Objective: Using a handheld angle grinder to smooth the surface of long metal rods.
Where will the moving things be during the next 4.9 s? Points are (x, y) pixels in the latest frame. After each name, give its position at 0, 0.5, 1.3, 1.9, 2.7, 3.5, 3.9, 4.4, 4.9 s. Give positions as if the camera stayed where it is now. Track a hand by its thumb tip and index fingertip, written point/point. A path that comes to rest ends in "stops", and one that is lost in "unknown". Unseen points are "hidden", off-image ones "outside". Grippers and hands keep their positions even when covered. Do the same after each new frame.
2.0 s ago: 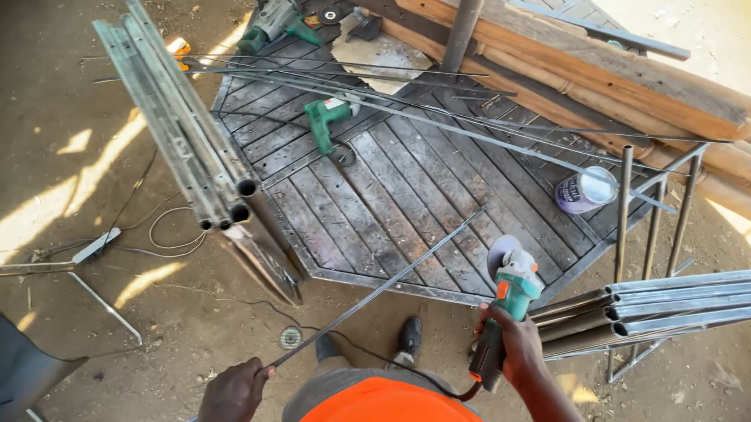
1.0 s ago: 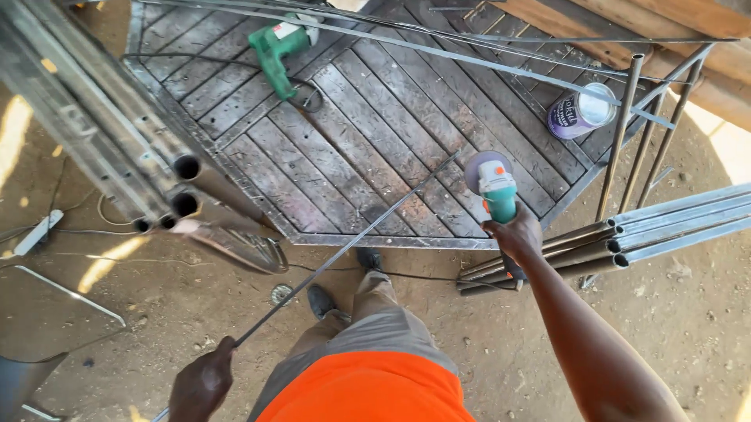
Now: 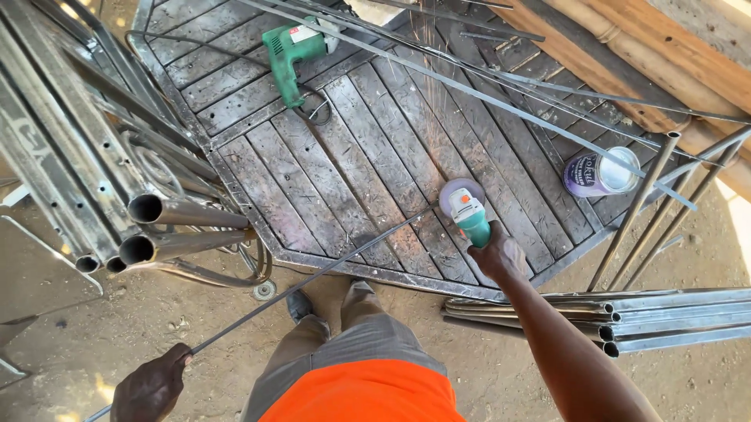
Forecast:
teal angle grinder: (473, 224) (466, 214) (443, 234) (436, 249) (378, 271) (333, 304) (356, 289) (367, 279) (312, 307)
long thin metal rod: (282, 297) (273, 303) (237, 331) (224, 347) stops
left hand: (188, 353)/(186, 363) (190, 363)/(191, 357) (194, 366)/(192, 362) (191, 369)/(196, 370) (198, 372)/(203, 371) (198, 369)/(202, 370) (201, 368)/(206, 369) (198, 367)/(205, 366) (208, 361)/(210, 364)
right hand: (470, 249)/(489, 230) (463, 240)/(480, 221) (441, 259)/(459, 234) (433, 274)/(446, 256) (382, 300)/(391, 278) (346, 331)/(351, 303) (364, 320)/(374, 293) (370, 311)/(381, 286) (311, 345)/(326, 307)

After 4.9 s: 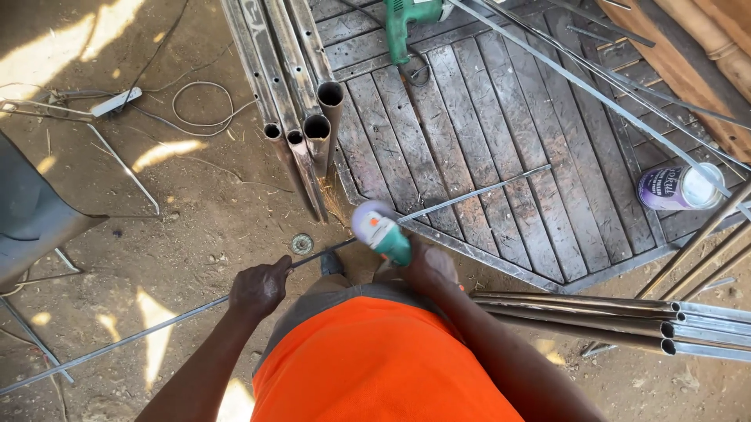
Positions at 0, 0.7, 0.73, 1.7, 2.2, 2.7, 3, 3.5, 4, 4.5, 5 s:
teal angle grinder: (392, 241) (413, 228) (421, 225) (418, 220) (423, 230) (438, 236) (422, 239) (524, 209) (505, 212) (494, 205) (451, 208)
long thin metal rod: (297, 264) (306, 264) (306, 265) (309, 260) (328, 252) (333, 253) (322, 255) (323, 249) (337, 242) (339, 243) (335, 248)
left hand: (287, 270)/(285, 276) (296, 275)/(294, 278) (295, 275)/(294, 278) (290, 278)/(295, 266) (294, 276)/(299, 264) (291, 271)/(294, 265) (287, 269)/(285, 269) (279, 273)/(281, 264) (281, 274)/(279, 267) (272, 281)/(279, 269) (277, 282)/(281, 271)
right hand: (387, 274)/(402, 246) (416, 257)/(427, 235) (424, 255)/(436, 233) (429, 249)/(437, 223) (434, 259)/(443, 236) (437, 267)/(452, 247) (427, 266)/(438, 245) (515, 233)/(535, 222) (498, 238)/(520, 219) (488, 234)/(508, 216) (456, 239)/(467, 225)

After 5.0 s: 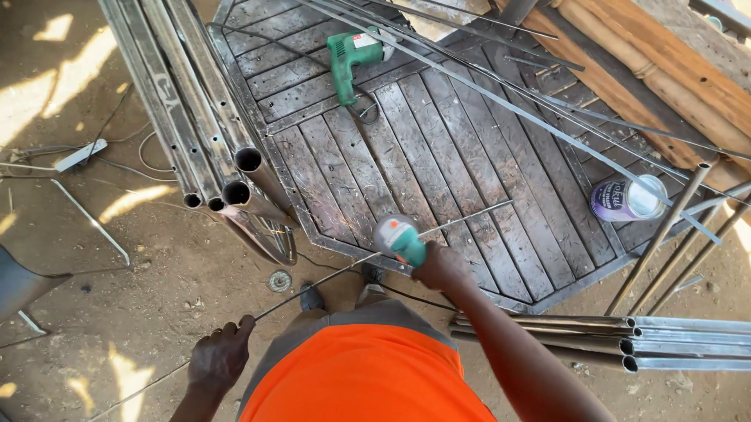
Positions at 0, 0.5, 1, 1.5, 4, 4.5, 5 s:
teal angle grinder: (407, 245) (392, 266) (502, 242) (481, 266) (517, 237) (515, 235) (472, 262)
long thin metal rod: (299, 293) (315, 297) (313, 299) (347, 280) hidden hidden (369, 283)
left hand: (239, 336)/(243, 324) (252, 334)/(250, 332) (250, 331)/(248, 332) (254, 335)/(248, 340) unknown
right hand: (414, 276)/(425, 260) (406, 289)/(411, 264) (494, 267)/(511, 256) (465, 286)/(473, 277) (496, 248)/(500, 249) (492, 246)/(495, 247) (456, 282)/(462, 277)

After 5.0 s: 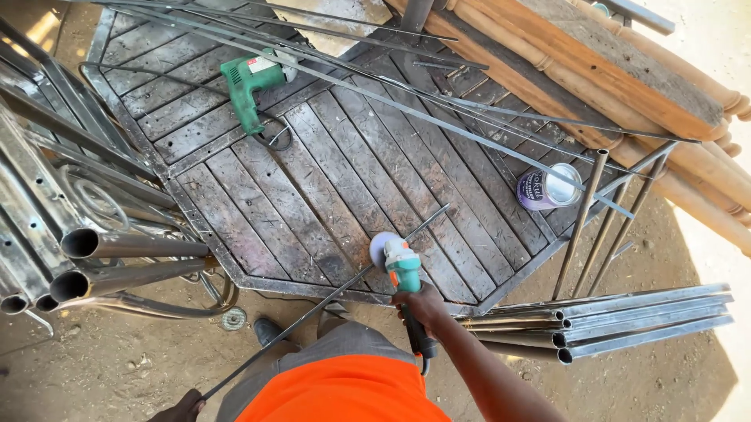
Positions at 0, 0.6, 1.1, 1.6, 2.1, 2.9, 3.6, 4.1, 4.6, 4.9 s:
teal angle grinder: (406, 277) (386, 297) (377, 294) (343, 325) (335, 327) (331, 336) (332, 346) (337, 325) (359, 300) (335, 335)
long thin metal rod: (317, 308) (307, 313) (240, 351) (219, 368) (253, 362) (263, 359) (263, 358) (266, 352) (270, 345) (270, 351)
left hand: (207, 396)/(201, 407) (210, 382)/(203, 394) (209, 370)/(206, 380) (205, 377)/(212, 378) (246, 370)/(249, 374) (253, 370)/(254, 370) (252, 370)/(256, 365) (249, 372)/(256, 362) (253, 371)/(259, 356) (259, 364)/(261, 361)
right hand: (391, 301)/(399, 294) (373, 325)/(379, 319) (374, 326)/(392, 297) (336, 359)/(357, 333) (340, 360)/(352, 330) (332, 373)/(347, 336) (336, 378)/(350, 346) (336, 363)/(357, 324) (361, 335)/(379, 307) (339, 370)/(354, 336)

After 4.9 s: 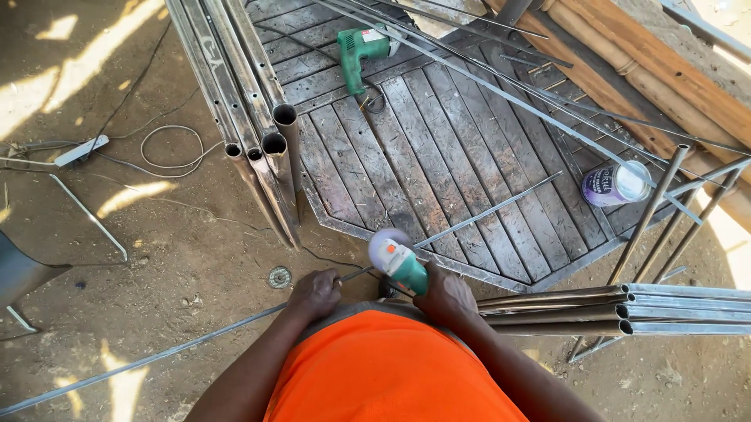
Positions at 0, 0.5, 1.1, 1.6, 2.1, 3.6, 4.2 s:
teal angle grinder: (410, 271) (413, 274) (499, 238) (451, 251) (480, 226) (514, 228) (455, 259)
left hand: (339, 285)/(337, 287) (339, 282)/(339, 282) (336, 287)/(335, 292) (334, 286)/(332, 287) (332, 294)/(336, 285) (328, 291)/(324, 273) (332, 297)/(326, 286)
right hand: (411, 300)/(425, 276) (416, 305)/(426, 280) (492, 262)/(508, 250) (457, 275)/(466, 260) (484, 253)/(497, 235) (501, 254)/(519, 240) (459, 287)/(467, 270)

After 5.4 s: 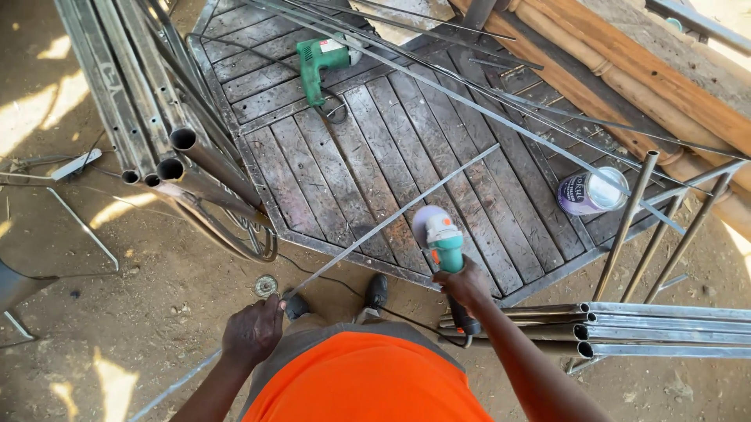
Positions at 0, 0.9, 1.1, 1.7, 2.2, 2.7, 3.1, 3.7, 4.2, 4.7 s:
teal angle grinder: (448, 257) (431, 227) (440, 207) (488, 168) (478, 174) (475, 170) (428, 216) (401, 288) (460, 292) (478, 325)
long thin metal rod: (315, 277) (350, 243) (348, 241) (358, 237) (363, 231) (363, 226) (362, 237) (364, 230) (385, 232) (398, 221)
left hand: (281, 307)/(277, 306) (280, 290)/(280, 302) (279, 289)/(271, 306) (277, 287)/(267, 307) (274, 285)/(263, 303) (274, 286)/(271, 299) (289, 288)/(275, 307) (287, 289)/(275, 307) (285, 299)/(271, 317) (307, 281)/(293, 298)
right hand: (431, 278)/(446, 264) (416, 244)/(427, 236) (422, 225)/(434, 219) (467, 181)/(476, 186) (456, 187)/(469, 189) (453, 183)/(463, 186) (410, 232)/(425, 228) (385, 312)/(406, 289) (434, 306)/(447, 299) (452, 336)/(465, 331)

